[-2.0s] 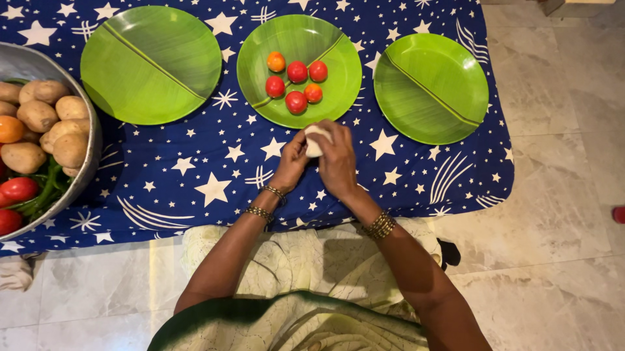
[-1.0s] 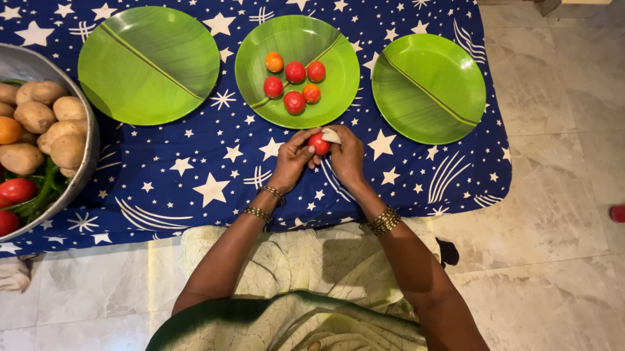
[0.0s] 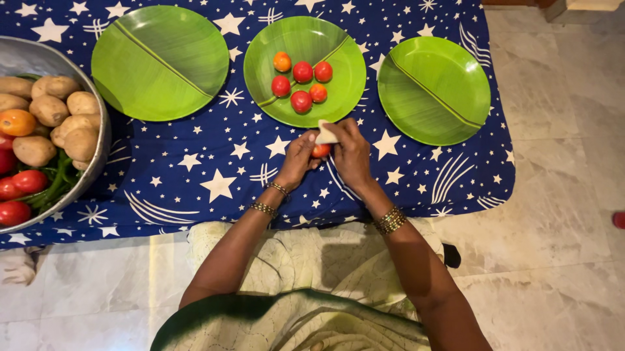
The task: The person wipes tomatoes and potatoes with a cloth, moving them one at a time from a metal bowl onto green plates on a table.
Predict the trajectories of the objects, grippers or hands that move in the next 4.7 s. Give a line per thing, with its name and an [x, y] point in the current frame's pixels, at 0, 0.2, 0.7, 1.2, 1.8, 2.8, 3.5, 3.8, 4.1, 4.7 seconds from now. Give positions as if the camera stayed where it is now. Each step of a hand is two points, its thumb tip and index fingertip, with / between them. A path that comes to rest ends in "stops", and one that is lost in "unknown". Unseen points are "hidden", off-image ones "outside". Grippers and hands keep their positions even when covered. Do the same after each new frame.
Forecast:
red tomato: [321, 150] [321, 147] [320, 138] [328, 154] [339, 164] [329, 158] [327, 163] [326, 165] [325, 169] [320, 171]
small white cloth: [326, 134] [318, 144] [359, 133] [376, 142] [362, 166] [347, 171] [336, 174] [357, 166] [347, 172] [346, 174]
left hand: [311, 133]/[325, 136] [305, 129]/[320, 127] [321, 139]/[313, 128] [322, 148]/[329, 138] [334, 158]/[338, 151] [321, 154]/[333, 153] [316, 154]/[333, 158] [322, 156]/[331, 158] [320, 153]/[329, 166] [308, 153]/[325, 163]
right hand: [336, 140]/[324, 121] [332, 150]/[316, 141] [372, 145]/[364, 129] [380, 143]/[380, 135] [369, 173]/[369, 164] [358, 178]/[349, 175] [348, 183]/[341, 182] [367, 173]/[360, 169] [359, 179]/[349, 179] [356, 176]/[347, 177]

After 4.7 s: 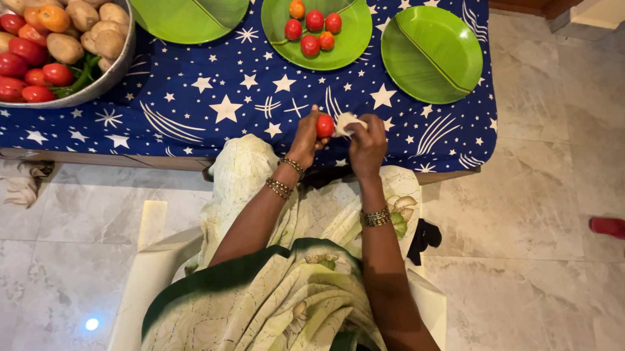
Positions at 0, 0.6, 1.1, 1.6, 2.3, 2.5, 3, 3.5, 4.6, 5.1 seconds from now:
left hand: [315, 106]/[330, 120] [318, 104]/[324, 115] [315, 104]/[327, 121] [330, 109]/[330, 118] [313, 107]/[327, 118] [315, 105]/[330, 118] [320, 105]/[331, 121] [314, 105]/[329, 120] [319, 110]/[330, 112] [318, 113]/[329, 112]
right hand: [357, 128]/[349, 126] [357, 131]/[350, 123] [356, 128]/[347, 118] [356, 127]/[349, 117] [360, 129]/[353, 118] [345, 130]/[336, 122] [355, 125]/[346, 118] [359, 130]/[351, 121] stops

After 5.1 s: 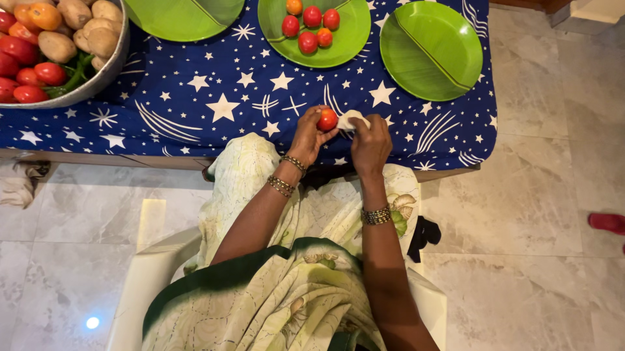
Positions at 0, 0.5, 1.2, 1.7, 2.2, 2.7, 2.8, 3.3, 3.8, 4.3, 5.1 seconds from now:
red tomato: [326, 119] [332, 123] [335, 120] [337, 120] [332, 119] [331, 118] [331, 119] [328, 124] [328, 125] [328, 127] [326, 132]
small white cloth: [350, 120] [354, 120] [357, 115] [359, 118] [357, 125] [352, 121] [355, 121] [347, 124] [336, 125] [347, 121] [340, 122]
left hand: [318, 111]/[328, 109] [330, 116]/[338, 109] [334, 126]/[341, 108] [332, 121]/[340, 109] [333, 120]/[336, 110] [324, 107]/[335, 115] [323, 107]/[336, 117] [320, 108]/[332, 123] stops
right hand: [359, 129]/[353, 118] [363, 127]/[357, 117] [363, 130]/[359, 118] [365, 129]/[360, 115] [365, 134]/[358, 122] [362, 130]/[354, 117] [366, 131]/[359, 117] [354, 132]/[348, 120] [345, 136]/[337, 124] [356, 127]/[349, 117] [347, 132]/[340, 121]

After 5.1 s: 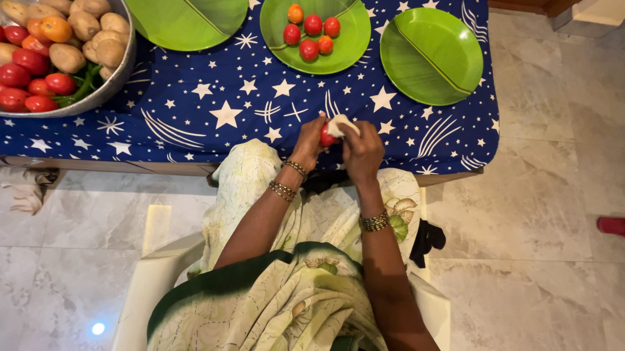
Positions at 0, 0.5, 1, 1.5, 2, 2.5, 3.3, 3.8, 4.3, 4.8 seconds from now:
red tomato: [327, 135] hidden hidden hidden [329, 123] [334, 121] [335, 121] [336, 121] [332, 116] [340, 120]
small white cloth: [341, 125] [335, 125] [333, 125] [339, 123] [353, 119] [358, 117] [345, 120] [348, 119] [346, 119] [357, 118]
left hand: [323, 114]/[333, 124] [324, 112]/[331, 120] [322, 108]/[333, 123] [329, 110]/[338, 119] [321, 106]/[333, 118] [324, 108]/[340, 115] [338, 124]/[344, 115] [339, 126]/[342, 111] [335, 120]/[335, 110] [337, 120]/[336, 115]
right hand: [347, 135]/[341, 124] [345, 137]/[337, 126] [341, 138]/[336, 128] [349, 135]/[343, 121] [362, 132]/[357, 117] [365, 132]/[363, 117] [352, 134]/[349, 120] [356, 130]/[354, 116] [354, 130]/[353, 116] [362, 127]/[364, 114]

